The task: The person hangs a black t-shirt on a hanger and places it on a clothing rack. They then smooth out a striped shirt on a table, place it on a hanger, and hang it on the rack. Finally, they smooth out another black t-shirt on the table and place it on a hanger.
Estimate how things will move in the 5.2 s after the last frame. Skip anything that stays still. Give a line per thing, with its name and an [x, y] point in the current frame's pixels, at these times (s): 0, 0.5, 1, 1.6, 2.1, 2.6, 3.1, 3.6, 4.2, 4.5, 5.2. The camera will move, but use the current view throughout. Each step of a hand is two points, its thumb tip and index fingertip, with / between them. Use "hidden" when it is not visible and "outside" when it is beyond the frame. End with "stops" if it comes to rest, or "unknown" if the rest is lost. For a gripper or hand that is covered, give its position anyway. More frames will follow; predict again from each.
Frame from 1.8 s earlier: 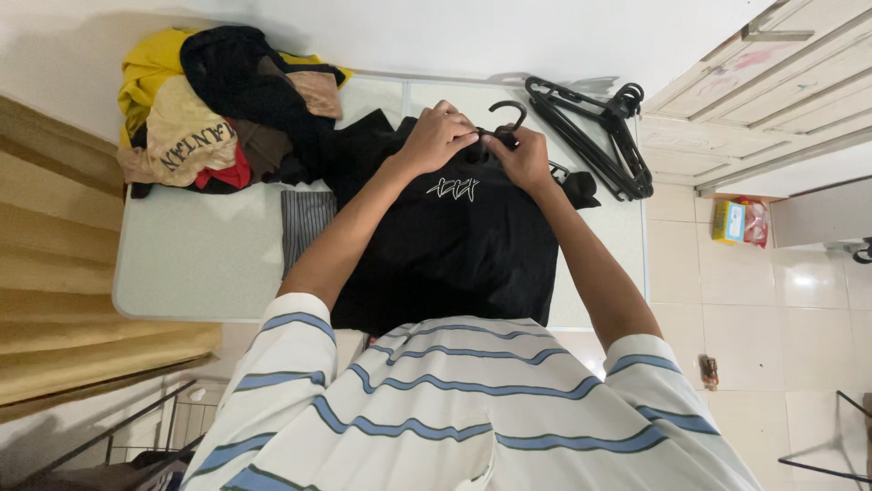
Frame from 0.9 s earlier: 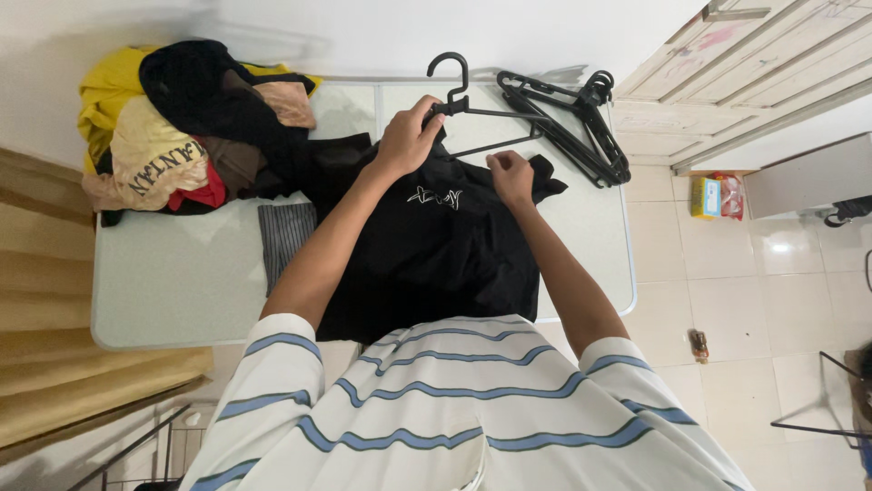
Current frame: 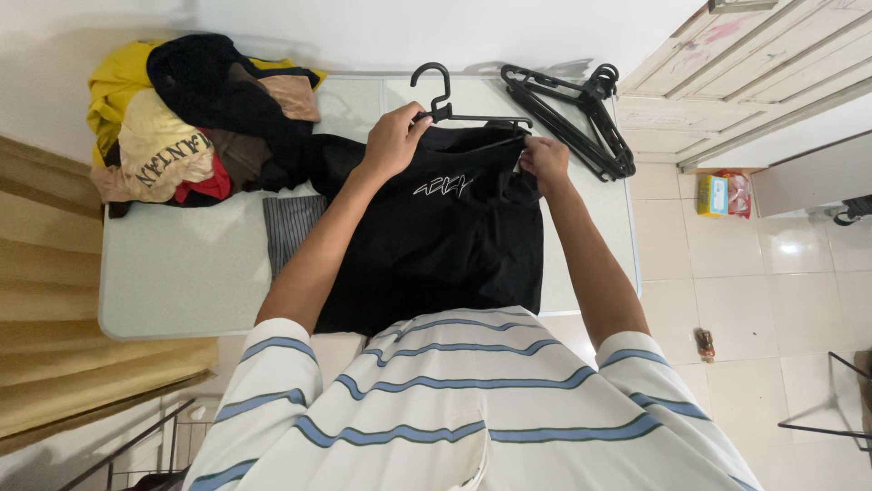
black t-shirt with XXX print: [436, 235] [439, 239] [439, 236] [438, 237] [441, 238] [438, 239] [449, 250] [469, 276] [480, 327] [480, 356] [445, 417]
black plastic hanger: [441, 117] [449, 138] [446, 126] [442, 122] [459, 133] [479, 135] [488, 139] [510, 177] [519, 250] [514, 280] [465, 357]
left hand: [431, 119]/[422, 121] [439, 138]/[432, 137] [434, 128]/[429, 124] [431, 122]/[424, 119] [438, 138]/[432, 117] [407, 142]/[402, 137] [414, 150]/[405, 144] [432, 190]/[420, 183] [441, 274]/[427, 267] [434, 317]/[420, 309] [367, 392]/[336, 397]
right hand: [528, 138]/[524, 142] [516, 135]/[519, 141] [527, 141]/[528, 119] [504, 148]/[508, 135] [495, 154]/[494, 142] [516, 160]/[520, 148] [528, 171]/[533, 160] [557, 218]/[554, 202] [576, 283]/[566, 262] [561, 306]/[558, 298] [526, 386]/[522, 382]

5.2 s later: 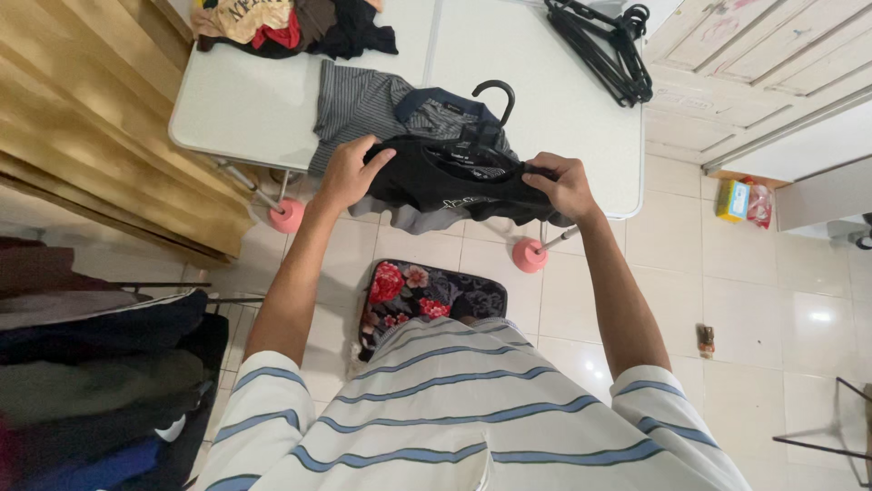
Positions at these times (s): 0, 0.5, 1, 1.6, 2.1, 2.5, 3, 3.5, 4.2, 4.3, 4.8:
black t-shirt with XXX print: [452, 195] [417, 218] [387, 259] [401, 261] [454, 260] [473, 279] [449, 304] [388, 308] [270, 295] [252, 288] [207, 251]
black plastic hanger: [480, 139] [436, 177] [402, 178] [405, 158] [451, 200] [459, 213] [418, 230] [348, 237] [190, 199] [163, 176] [92, 135]
left hand: [393, 152]/[367, 159] [350, 191]/[338, 186] [308, 201]/[305, 192] [312, 194]/[304, 184] [373, 234]/[361, 223] [406, 245]/[392, 231] [367, 270]/[356, 265] [292, 289]/[286, 281] [135, 252]/[110, 235] [107, 228]/[81, 214] [26, 176]/[11, 168]
right hand: [526, 180]/[524, 177] [490, 218]/[490, 212] [457, 215]/[462, 206] [462, 188]/[467, 179] [504, 213]/[504, 201] [509, 224]/[509, 212] [481, 239]/[477, 228] [416, 237]/[412, 228] [286, 203]/[283, 192] [262, 186]/[255, 173] [201, 148]/[206, 138]

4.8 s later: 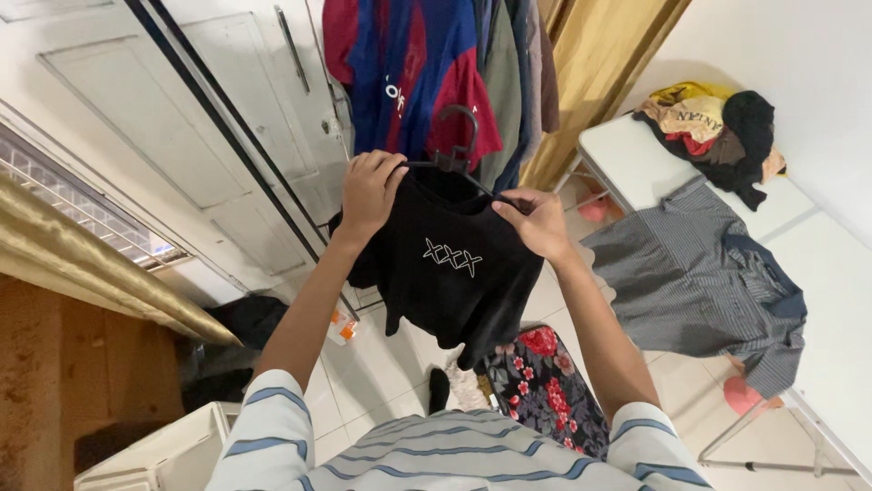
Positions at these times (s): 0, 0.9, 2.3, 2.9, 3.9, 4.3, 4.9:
black t-shirt with XXX print: [447, 273] [431, 111] outside outside outside outside outside
black plastic hanger: [451, 164] outside outside outside outside outside outside
left hand: [406, 167]/[403, 159] [388, 1]/outside outside outside outside outside outside
right hand: [498, 206]/[504, 200] [485, 45]/[480, 27] outside outside outside outside outside

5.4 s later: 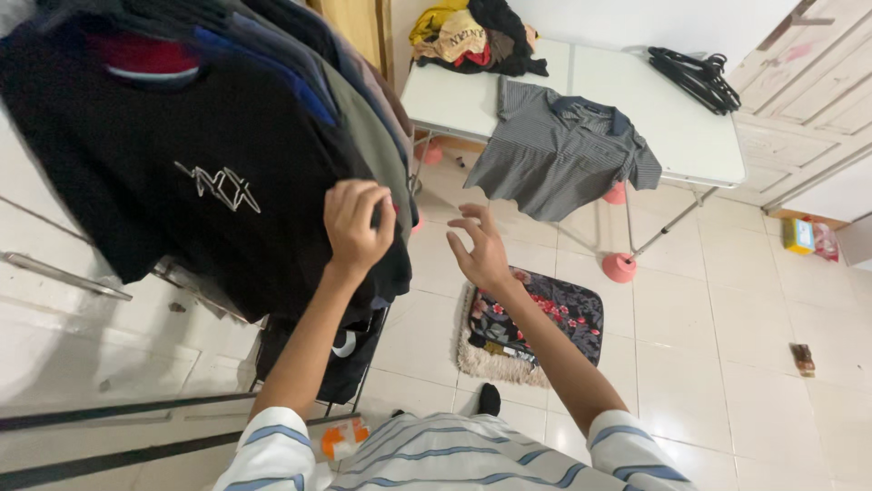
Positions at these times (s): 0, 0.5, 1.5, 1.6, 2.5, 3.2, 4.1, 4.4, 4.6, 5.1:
gray striped polo shirt: [561, 154] [561, 154] [561, 154] [561, 154] [561, 154] [572, 181] [574, 160] [574, 156] [573, 157] [569, 149]
left hand: [387, 191]/[385, 191] [463, 313]/[462, 308] [575, 304]/[573, 295] [575, 296]/[572, 287] [523, 198]/[522, 194] [532, 187]/[532, 167] [560, 131]/[548, 109] [556, 111]/[544, 88] [556, 111]/[546, 89] [576, 148]/[570, 127]
right hand: [449, 236]/[450, 224] [565, 321]/[565, 315] [710, 330]/[708, 325] [709, 324]/[707, 318] [631, 225]/[637, 219] [610, 201]/[626, 185] [605, 119]/[617, 108] [602, 102]/[614, 90] [604, 100]/[615, 89] [589, 142]/[590, 124]

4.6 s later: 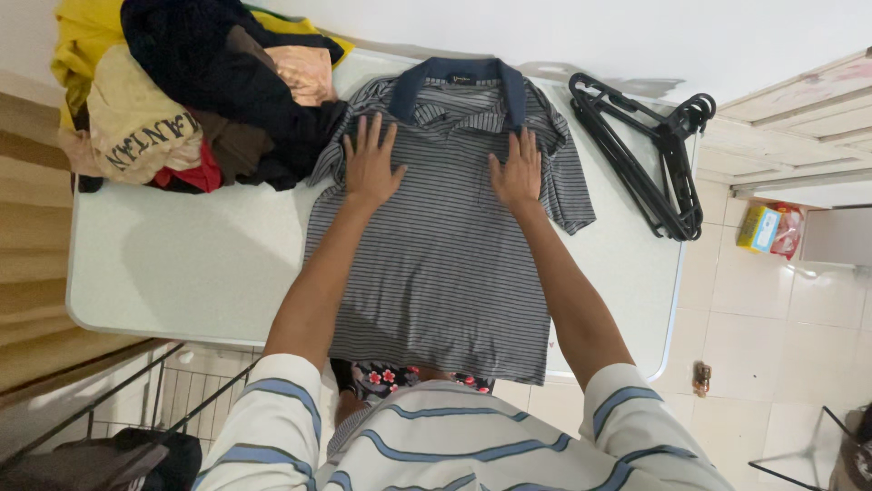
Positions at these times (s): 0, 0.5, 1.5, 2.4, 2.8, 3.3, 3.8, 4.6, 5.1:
gray striped polo shirt: [443, 225] [438, 214] [444, 215] [444, 215] [438, 221] [445, 210] [449, 217] [430, 207] [424, 215]
left hand: [408, 171]/[392, 126] [429, 256]/[424, 216] [370, 297]/[357, 260] [354, 289]/[347, 272] [326, 208]/[310, 195] [345, 164]/[328, 174] [330, 153]/[322, 155] [266, 120]/[247, 99] [269, 158]/[256, 143]
right hand: [491, 156]/[514, 132] [450, 249]/[457, 211] [434, 312]/[438, 275] [495, 286]/[508, 281] [480, 268]/[492, 259] [457, 232]/[478, 232] [346, 109]/[357, 130] [312, 81]/[312, 79] [409, 210]/[411, 205]

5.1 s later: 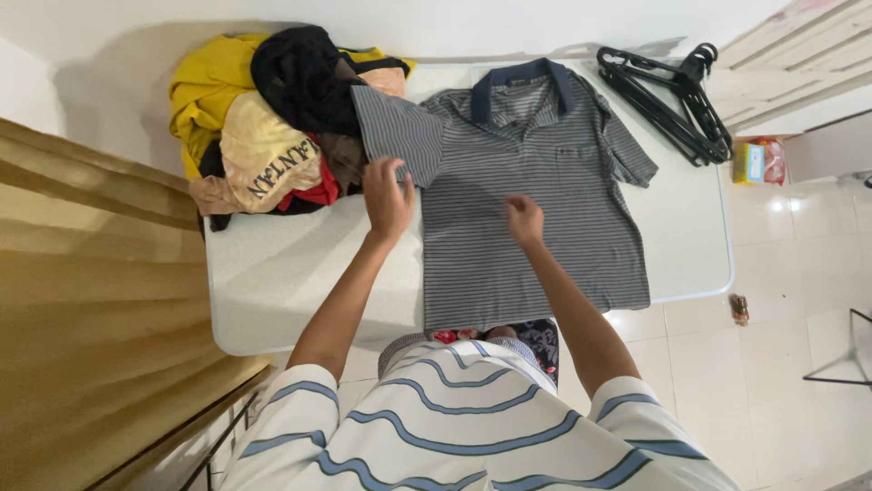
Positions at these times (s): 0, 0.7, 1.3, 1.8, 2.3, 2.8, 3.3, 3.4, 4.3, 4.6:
gray striped polo shirt: [525, 202] [525, 202] [508, 210] [489, 205] [498, 213] [502, 207] stops
left hand: [409, 175]/[400, 164] [452, 272]/[433, 219] [567, 252]/[558, 213] [564, 259]/[552, 221] [572, 188]/[559, 162] [590, 176]/[581, 139] [577, 172]/[577, 142] [578, 174]/[577, 143] [478, 268]/[462, 235] [520, 282]/[501, 251]
right hand: [510, 205]/[507, 200] [568, 273]/[577, 250] [652, 210]/[653, 201] [650, 185]/[647, 172] [628, 167]/[637, 143] [636, 185]/[648, 154] [586, 205]/[597, 173] [603, 208]/[619, 175] [571, 249]/[578, 217] [541, 284]/[540, 251]

